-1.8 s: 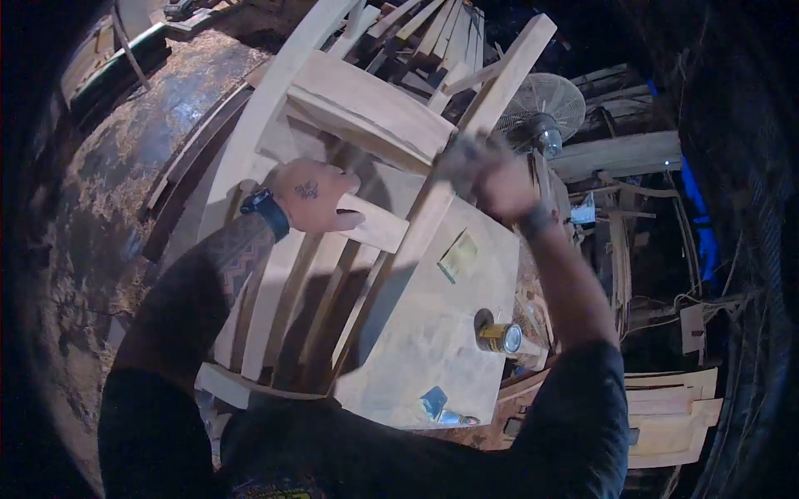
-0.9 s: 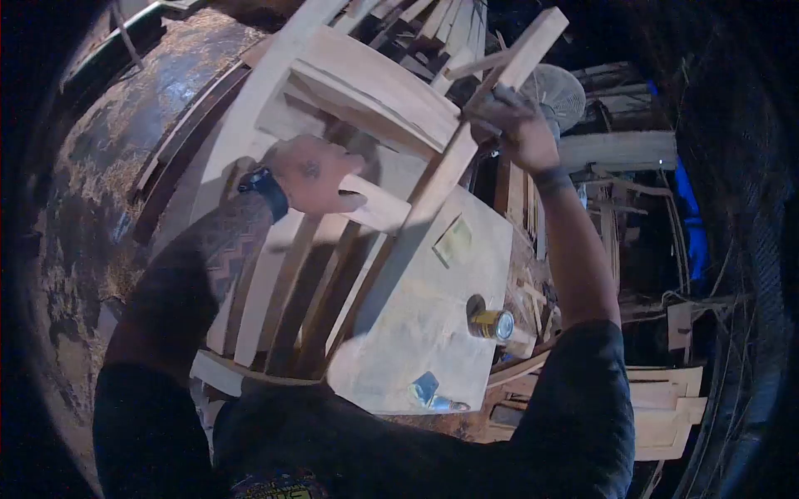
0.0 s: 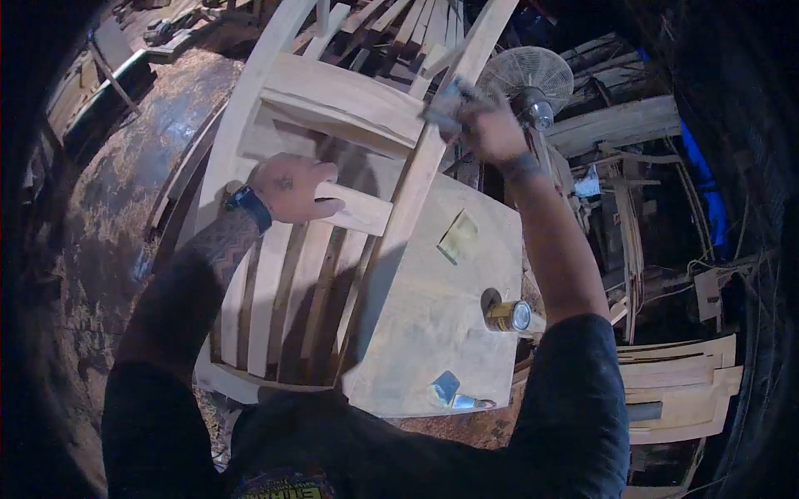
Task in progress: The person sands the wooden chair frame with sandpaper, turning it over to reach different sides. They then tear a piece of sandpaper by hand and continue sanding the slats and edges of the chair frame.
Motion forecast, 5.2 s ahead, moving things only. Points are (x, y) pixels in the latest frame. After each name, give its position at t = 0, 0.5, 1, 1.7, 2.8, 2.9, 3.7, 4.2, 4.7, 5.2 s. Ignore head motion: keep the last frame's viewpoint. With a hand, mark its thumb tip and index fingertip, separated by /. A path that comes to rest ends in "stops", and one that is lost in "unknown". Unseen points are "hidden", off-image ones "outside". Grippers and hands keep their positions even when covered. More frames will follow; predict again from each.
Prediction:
folded grey sandpaper: (446, 107) (436, 129) (367, 237) (223, 173) (288, 75) (320, 86) (409, 133) (413, 123) (409, 121) (384, 134)
left hand: (335, 204)/(323, 177) (335, 208)/(325, 180) (337, 255)/(336, 210) (212, 170)/(234, 169) (273, 102)/(305, 91) (300, 111)/(333, 102) (395, 133)/(423, 133) (396, 131)/(419, 143) (384, 126)/(412, 139) (356, 133)/(393, 142)
right hand: (453, 153)/(440, 139) (445, 162)/(426, 141) (368, 252)/(363, 228) (379, 276)/(398, 266) (377, 274)/(386, 284) stops

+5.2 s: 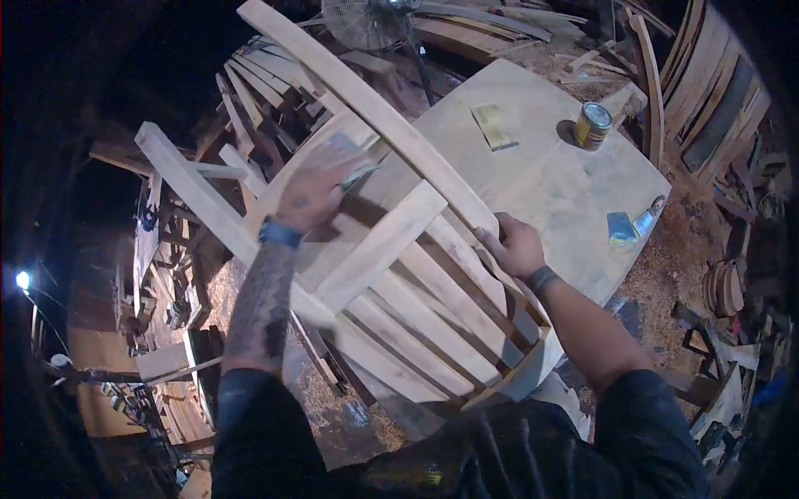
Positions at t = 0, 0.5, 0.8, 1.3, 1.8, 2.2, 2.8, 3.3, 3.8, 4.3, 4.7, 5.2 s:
folded grey sandpaper: (350, 162) (314, 174) (344, 143) (331, 145) (296, 208) (251, 224) (287, 181) (271, 206) (261, 230) (246, 231) (249, 240) (261, 248)
left hand: (338, 186)/(362, 157) (320, 195)/(334, 159) (338, 178)/(345, 144) (353, 163)/(347, 138) (300, 268)/(279, 251) (316, 280)/(263, 282) (323, 285)/(276, 281) (319, 286)/(276, 282) stops
right hand: (479, 230)/(490, 227) (481, 229)/(492, 225) (478, 231)/(489, 225) (477, 231)/(485, 221) (321, 218)/(284, 190) (272, 223)/(247, 215) (297, 188)/(278, 182) (286, 209)/(254, 207) (292, 231)/(273, 251) (265, 225)/(252, 246) (265, 232)/(257, 248) (276, 237)/(268, 254)

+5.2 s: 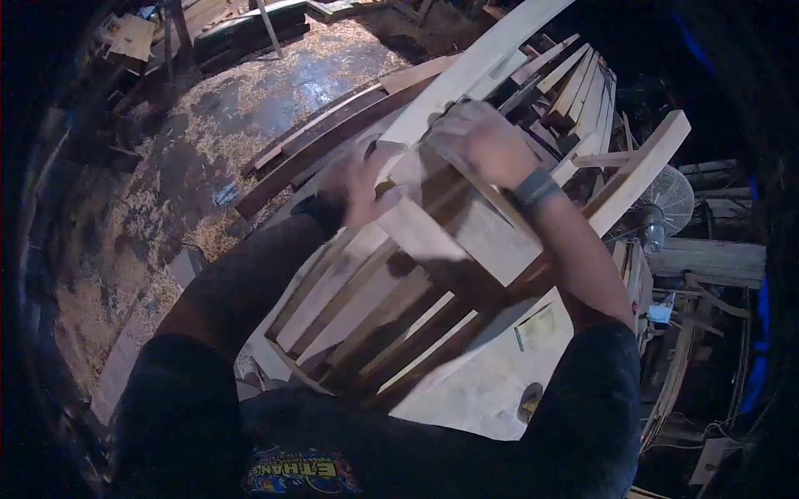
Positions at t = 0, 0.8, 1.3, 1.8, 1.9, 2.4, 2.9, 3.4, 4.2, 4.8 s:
folded grey sandpaper: (447, 125) (483, 94) (508, 170) (500, 423) (427, 443) (341, 490) (362, 491) (431, 470) (438, 246) (388, 201)
left hand: (400, 189)/(400, 145) (399, 192)/(399, 147) (397, 191)/(396, 148) (404, 222)/(421, 176) (406, 247)/(423, 195) (467, 323)/(483, 263) (447, 273)/(450, 224) (444, 269)/(452, 219) (312, 281)/(293, 244) (319, 204)/(340, 211)
right hand: (460, 145)/(440, 134) (495, 111)/(476, 97) (505, 209)/(485, 190) (488, 423)/(483, 411) (420, 449)/(419, 439) (334, 496)/(340, 487) outside/(367, 496) (427, 476)/(428, 472) (435, 242)/(436, 243) (398, 219)/(405, 201)

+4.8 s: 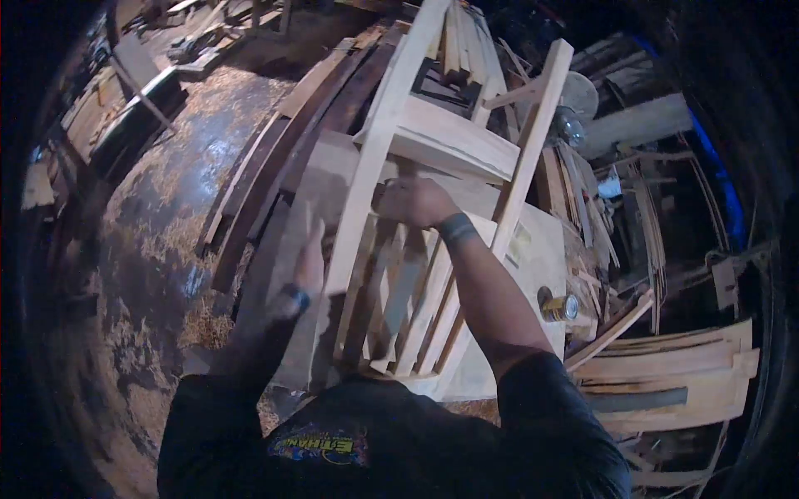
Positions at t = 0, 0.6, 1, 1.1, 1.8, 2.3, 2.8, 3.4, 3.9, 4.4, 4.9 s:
folded grey sandpaper: (385, 200) (449, 207) (448, 206) (448, 206) (429, 200) (392, 145) (427, 159) (389, 148) (390, 155) (397, 145) (400, 146)
left hand: (329, 229)/(344, 228) (346, 155)/(364, 164) (335, 154)/(351, 161) (333, 155)/(349, 161) (331, 156)/(348, 160) (326, 231)/(332, 229) (370, 172)/(360, 166) (371, 171)/(359, 160) (364, 179)/(359, 160) stops
right hand: (400, 209)/(395, 194) (446, 198)/(444, 208) (443, 199)/(445, 212) (445, 198)/(447, 212) (426, 207)/(424, 205) (390, 140)/(384, 154) (431, 162)/(436, 164) (377, 138)/(378, 151) (380, 170)/(380, 161) (382, 172)/(386, 170) (383, 170)/(385, 171)

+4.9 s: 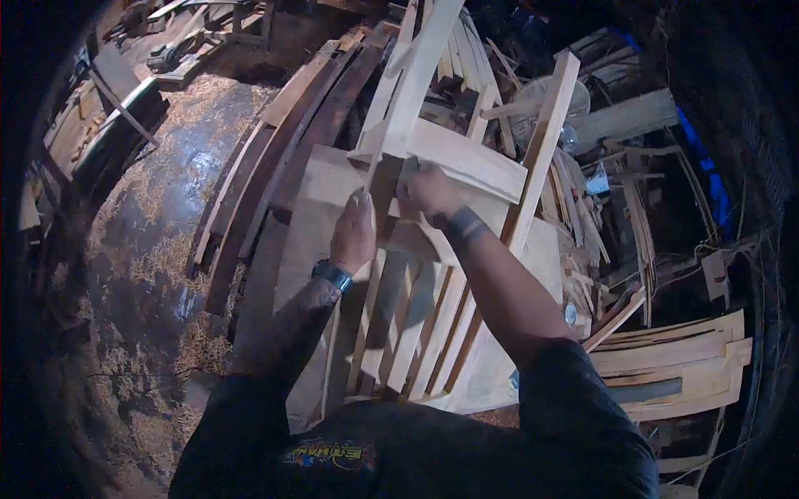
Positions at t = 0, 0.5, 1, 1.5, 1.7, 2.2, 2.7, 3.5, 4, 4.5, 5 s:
folded grey sandpaper: (408, 173) (407, 169) (428, 288) (424, 270) (429, 177) hidden hidden (392, 188) (451, 299) (505, 268) (505, 245)
left hand: (368, 210)/(366, 195) (365, 205)/(364, 189) (397, 309)/(399, 272) (414, 261)/(422, 231) (414, 202)/(429, 201) (375, 185)/(373, 184) (349, 192)/(344, 187) (381, 215)/(376, 210) (445, 300)/(449, 283) (454, 307)/(447, 281) (429, 247)/(416, 222)
right hand: (392, 201)/(392, 200) (399, 199)/(399, 194) (426, 323)/(433, 274) (442, 316)/(435, 284) (496, 250)/(506, 228) (488, 251)/(493, 238) (490, 251)/(494, 239) (490, 251)/(494, 241) (471, 308)/(480, 272) (499, 274)/(492, 247) (517, 256)/(502, 241)

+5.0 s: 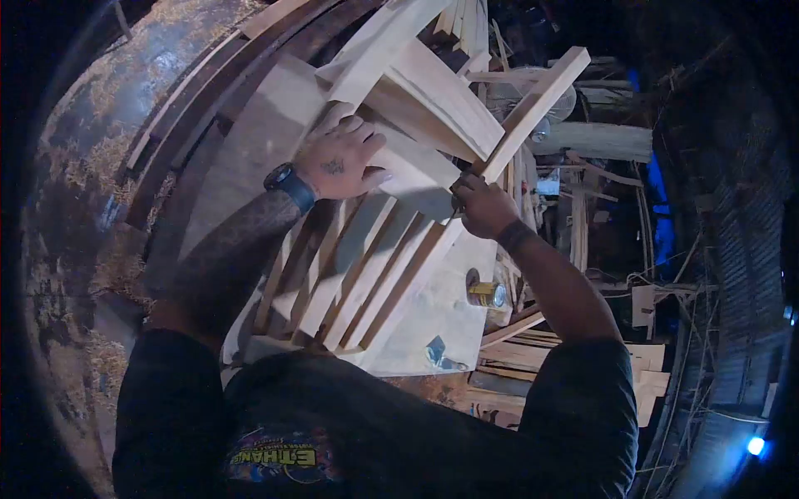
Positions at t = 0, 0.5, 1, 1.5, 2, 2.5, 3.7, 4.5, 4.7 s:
folded grey sandpaper: (461, 200) (463, 191) (466, 185) (466, 196) (473, 196) (467, 214) (420, 327) (441, 341) hidden
left hand: (384, 173)/(377, 142) (386, 171)/(373, 144) (384, 171)/(376, 142) (381, 174)/(375, 141) (378, 172)/(377, 136) (343, 312)/(323, 283) (365, 378)/(373, 357) (391, 386)/(397, 363) (390, 376)/(392, 353)
right hand: (470, 214)/(458, 194) (479, 199)/(462, 192) (479, 198)/(460, 191) (489, 207)/(463, 197) (496, 213)/(473, 196) (488, 212)/(478, 204) (417, 335)/(411, 324) (436, 338)/(436, 339) (402, 370)/(400, 366)

